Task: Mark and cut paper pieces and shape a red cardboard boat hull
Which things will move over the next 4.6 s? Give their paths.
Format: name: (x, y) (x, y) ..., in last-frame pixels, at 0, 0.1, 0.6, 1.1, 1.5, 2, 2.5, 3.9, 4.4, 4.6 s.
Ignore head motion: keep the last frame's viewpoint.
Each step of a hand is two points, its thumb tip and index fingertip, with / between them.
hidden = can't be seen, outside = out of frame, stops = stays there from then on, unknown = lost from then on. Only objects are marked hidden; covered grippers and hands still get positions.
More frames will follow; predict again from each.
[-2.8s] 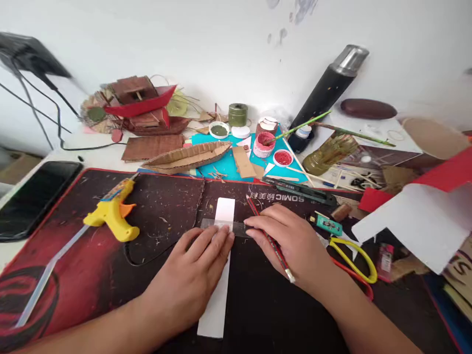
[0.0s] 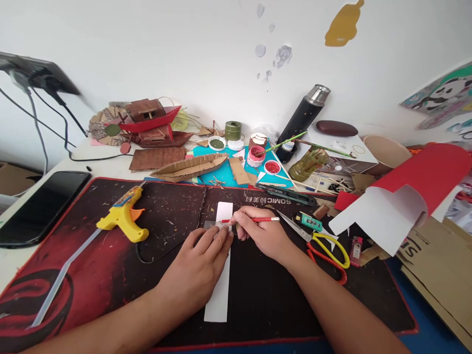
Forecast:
red pencil: (249, 220) (251, 220) (267, 221) (277, 219) (276, 218) (271, 221) (277, 221) (290, 217) (284, 218) (283, 218)
clear plastic ruler: (233, 228) (234, 229) (234, 229) (240, 243) (239, 241) (236, 233) (238, 231) (242, 218) (240, 213) (240, 220)
left hand: (220, 255)/(232, 236) (219, 255)/(232, 236) (221, 253)/(231, 235) (221, 251)/(232, 239) (224, 248)/(230, 239) (215, 247)/(225, 236) (219, 247)/(229, 236) (223, 225)/(228, 221) (219, 222)/(229, 213) (224, 231)/(231, 220)
right hand: (233, 211)/(233, 229) (235, 211)/(235, 229) (249, 210)/(249, 231) (259, 207)/(255, 223) (260, 210)/(256, 220) (256, 215)/(253, 221) (261, 214)/(257, 224) (273, 205)/(261, 214) (267, 206)/(257, 218) (265, 205)/(259, 218)

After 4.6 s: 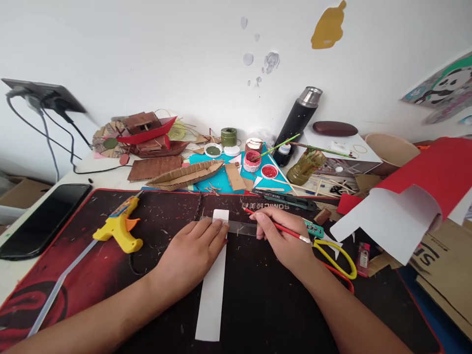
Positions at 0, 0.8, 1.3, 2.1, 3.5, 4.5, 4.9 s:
red pencil: (277, 225) (264, 232) (263, 232) (264, 227) (266, 226) (265, 229) (264, 230)
clear plastic ruler: (236, 227) (234, 216) (233, 220) stops
left hand: (219, 239)/(227, 227) (224, 242)/(226, 225) (223, 247)/(225, 226) stops
right hand: (258, 212)/(253, 226) (247, 223)/(240, 220) (247, 223)/(240, 220) (249, 221)/(243, 217) (252, 219)/(245, 214) (250, 221)/(244, 217) (249, 222)/(242, 218)

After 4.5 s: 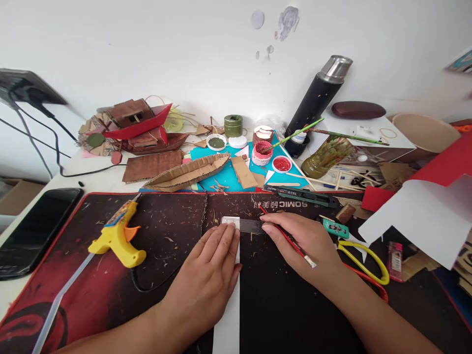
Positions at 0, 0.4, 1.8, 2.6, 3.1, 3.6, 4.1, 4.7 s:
red pencil: (286, 235) (285, 237) (282, 245) (280, 245) (282, 243) (270, 226) stops
right hand: (267, 226)/(259, 221) (266, 227)/(257, 222) (261, 236)/(251, 232) (259, 237)/(250, 233) (260, 233)/(250, 231) (249, 214)/(243, 229) stops

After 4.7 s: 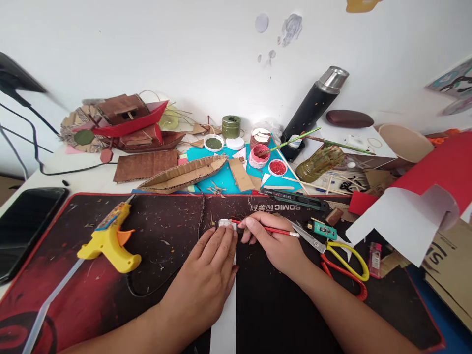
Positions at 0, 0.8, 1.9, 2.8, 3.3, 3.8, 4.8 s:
red pencil: (264, 228) (264, 228) (271, 232) (264, 248) (270, 254) (280, 247) (267, 250)
clear plastic ruler: (240, 227) (241, 227) (250, 249) (249, 264) (253, 287) (242, 290) (269, 290)
left hand: (238, 264)/(240, 238) (238, 264)/(241, 238) (230, 266)/(243, 249) (222, 285)/(235, 261) (213, 279)/(229, 256) (226, 275)/(233, 249) (244, 281)/(245, 261)
right hand: (246, 217)/(240, 232) (246, 218)/(241, 232) (255, 226)/(247, 225) (250, 250)/(247, 244) (254, 254)/(246, 248) (259, 241)/(251, 240) (250, 248)/(238, 244)

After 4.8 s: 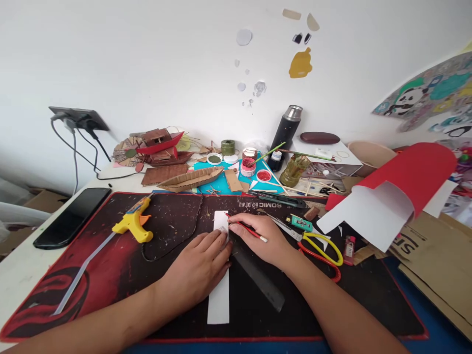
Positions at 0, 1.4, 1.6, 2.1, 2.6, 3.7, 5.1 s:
red pencil: (246, 228) (254, 218) stops
clear plastic ruler: (249, 267) (236, 252) stops
left hand: (228, 258)/(232, 244) (217, 243)/(224, 226) stops
right hand: (232, 225)/(223, 224) (240, 212)/(235, 217) (240, 212)/(235, 218) (239, 213)/(235, 219) (239, 214)/(236, 224) stops

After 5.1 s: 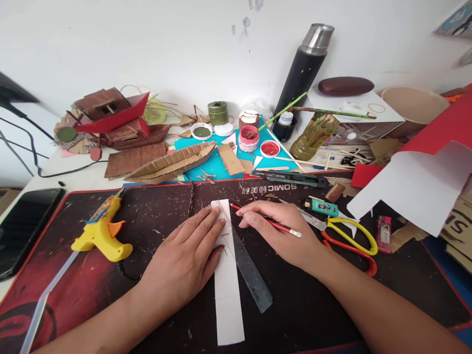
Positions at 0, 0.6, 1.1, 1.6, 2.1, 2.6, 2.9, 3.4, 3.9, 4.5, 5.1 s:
red pencil: (265, 219) (264, 221) (253, 217) (252, 216) (253, 220) (268, 236) (273, 234) (264, 226) (249, 234) (256, 232) (255, 221)
clear plastic ruler: (242, 258) (243, 259) (243, 259) (243, 260) (243, 261) (243, 259) (243, 259) (251, 272) (250, 280) (247, 276) (242, 298)
white paper strip: (225, 269) (225, 269) (225, 269) (225, 269) (225, 269) (225, 269) (225, 269) (227, 274) (227, 272) (218, 269) (233, 257)
left hand: (219, 246)/(227, 221) (220, 244)/(226, 221) (220, 244)/(225, 220) (222, 243)/(225, 220) (221, 244)/(225, 219) (221, 244)/(225, 220) (222, 243)/(225, 221) (225, 249)/(230, 235) (222, 254)/(234, 241) (238, 257)/(245, 234) (243, 264)/(245, 255)
right hand: (244, 212)/(240, 226) (242, 212)/(235, 224) (234, 211)/(226, 213) (232, 210)/(225, 215) (232, 214)/(230, 225) (238, 223)/(252, 245) (243, 221)/(249, 242) (242, 221)/(235, 222) (232, 238)/(221, 230) (237, 233)/(224, 227) (239, 222)/(228, 217)

